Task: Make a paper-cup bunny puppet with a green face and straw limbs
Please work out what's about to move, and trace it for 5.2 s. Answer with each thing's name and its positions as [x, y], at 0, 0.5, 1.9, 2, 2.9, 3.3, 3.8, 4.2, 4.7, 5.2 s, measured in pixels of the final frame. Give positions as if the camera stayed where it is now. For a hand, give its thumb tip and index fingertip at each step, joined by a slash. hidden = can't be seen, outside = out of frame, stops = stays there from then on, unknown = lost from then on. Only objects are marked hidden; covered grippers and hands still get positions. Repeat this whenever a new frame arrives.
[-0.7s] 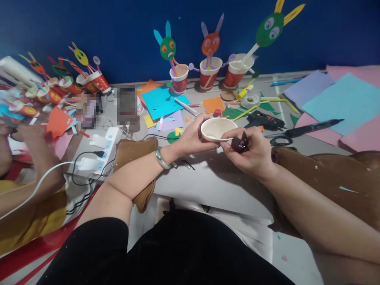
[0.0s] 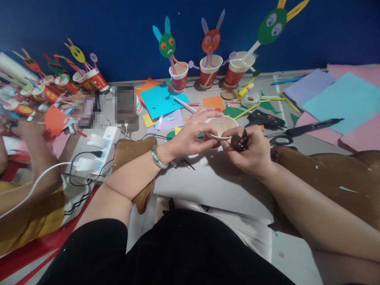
red and white paper cup: [221, 130] [213, 127] [212, 122] [211, 122] [209, 122] [206, 120] stops
small dark purple-handled scissors: [240, 142] [248, 138] [225, 138] [224, 137] [224, 138] [222, 138] stops
left hand: [220, 143]/[213, 139] [216, 129]/[207, 126] [214, 129]/[206, 131] [212, 129]/[207, 129] [208, 128]/[205, 130] [208, 129]/[206, 132] [206, 127]/[206, 128] [208, 125]/[204, 127] [207, 126]/[205, 128] [206, 129]/[206, 130]
right hand: [215, 143]/[233, 141] [227, 134]/[238, 135] [212, 138]/[217, 144] [212, 138]/[218, 145] [214, 138]/[225, 146] [210, 138]/[225, 148] [208, 137]/[223, 146] [211, 138]/[219, 144] [212, 137]/[220, 146] [214, 139]/[224, 146]

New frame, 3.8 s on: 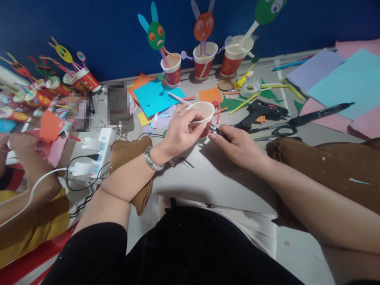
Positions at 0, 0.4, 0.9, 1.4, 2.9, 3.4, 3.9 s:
right hand: [204, 133]/[221, 142] [208, 134]/[217, 140] [208, 133]/[218, 141] [211, 134]/[222, 141] [214, 134]/[220, 139] [209, 130]/[220, 141] [209, 134]/[217, 141]

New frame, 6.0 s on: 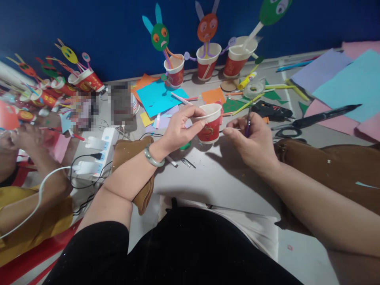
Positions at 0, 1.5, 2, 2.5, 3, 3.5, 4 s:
small dark purple-handled scissors: [248, 126] [238, 128] [237, 129] [236, 129] [236, 129] [240, 126] [241, 127]
left hand: [204, 119]/[203, 120] [219, 139]/[212, 111] [221, 138]/[208, 114] [218, 139]/[207, 110] [219, 137]/[208, 113] [219, 137]/[210, 102] [214, 131]/[216, 122]
right hand: [206, 134]/[211, 135] [207, 143]/[228, 127] [206, 144]/[228, 128] [206, 142]/[228, 127] [206, 143]/[227, 127] [208, 142]/[233, 125] [208, 143]/[236, 126]

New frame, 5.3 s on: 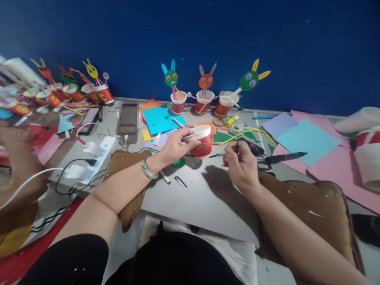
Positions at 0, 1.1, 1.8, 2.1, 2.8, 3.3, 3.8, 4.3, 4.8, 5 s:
red and white paper cup: [201, 141] [204, 142] [203, 143] [201, 140] [202, 139] [202, 140] [196, 132] [210, 144] [212, 146] [207, 142]
small dark purple-handled scissors: [237, 149] [218, 149] [214, 150] [213, 152] [213, 153] [214, 155] [218, 157] [231, 150] [233, 154] [238, 158]
left hand: [204, 141]/[194, 141] [205, 142]/[196, 144] [205, 145]/[200, 146] [207, 148]/[198, 151] [200, 148]/[202, 148] [198, 147]/[200, 148] [195, 141]/[196, 144] [207, 160]/[216, 147] [210, 146]/[207, 140] [199, 136]/[206, 140]
right hand: [225, 146]/[221, 152] [214, 152]/[213, 148] [212, 152]/[212, 151] [210, 153]/[214, 155] [209, 153]/[212, 155] [205, 155]/[212, 160] [204, 153]/[215, 161] [218, 147]/[225, 156] [213, 149]/[222, 160] [213, 153]/[226, 162]

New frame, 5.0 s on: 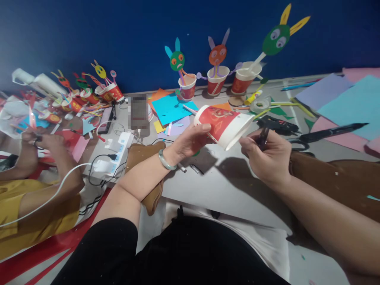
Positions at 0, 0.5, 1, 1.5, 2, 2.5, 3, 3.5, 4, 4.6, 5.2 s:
red and white paper cup: [223, 126] [223, 131] [224, 137] [211, 121] [211, 124] [218, 130] [218, 131] [219, 131] [217, 130] stops
small dark purple-handled scissors: [262, 139] [249, 152] [236, 158] [251, 140] [246, 143] [243, 145] [242, 147] [243, 147] [243, 145] [242, 143] [239, 143]
left hand: [214, 120]/[222, 123] [218, 128]/[227, 128] [220, 133]/[222, 133] [210, 122]/[216, 123] [208, 140]/[209, 116] [215, 147]/[202, 119] [216, 147]/[206, 120] [219, 146]/[208, 121] [218, 144]/[208, 120] [215, 141]/[203, 117] [215, 143]/[206, 118]
right hand: [231, 137]/[248, 145] [233, 148]/[230, 148] [229, 157]/[229, 155] [236, 140]/[246, 143] [239, 143]/[237, 144] [244, 144]/[241, 145] [243, 144]/[241, 143] [245, 145]/[240, 141] [245, 142]/[239, 143] [245, 143]/[242, 143] [244, 145]/[239, 145]

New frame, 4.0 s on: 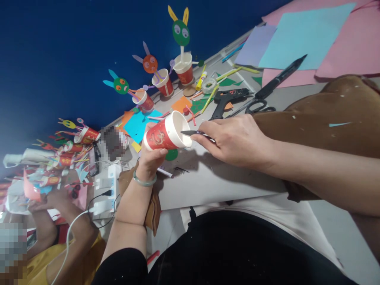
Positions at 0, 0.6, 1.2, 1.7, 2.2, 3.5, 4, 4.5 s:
red and white paper cup: [167, 134] [166, 133] [167, 134] [169, 136] [170, 137] [152, 121] [150, 119] [155, 123]
small dark purple-handled scissors: [199, 135] [198, 132] [196, 133] [197, 135] [195, 135] [199, 129] [193, 146] [195, 143]
left hand: [169, 148]/[161, 127] [165, 146]/[155, 127] [166, 148]/[156, 127] [169, 150]/[158, 125] [169, 151]/[158, 128] [142, 127]/[146, 123] [137, 125]/[146, 123] [143, 129]/[151, 127]
right hand: [194, 133]/[198, 133] [196, 133]/[201, 131] [196, 136]/[200, 134] [201, 135]/[204, 135] [203, 135]/[207, 137] [190, 136]/[195, 129] [189, 150]/[198, 142] [190, 148]/[193, 137]

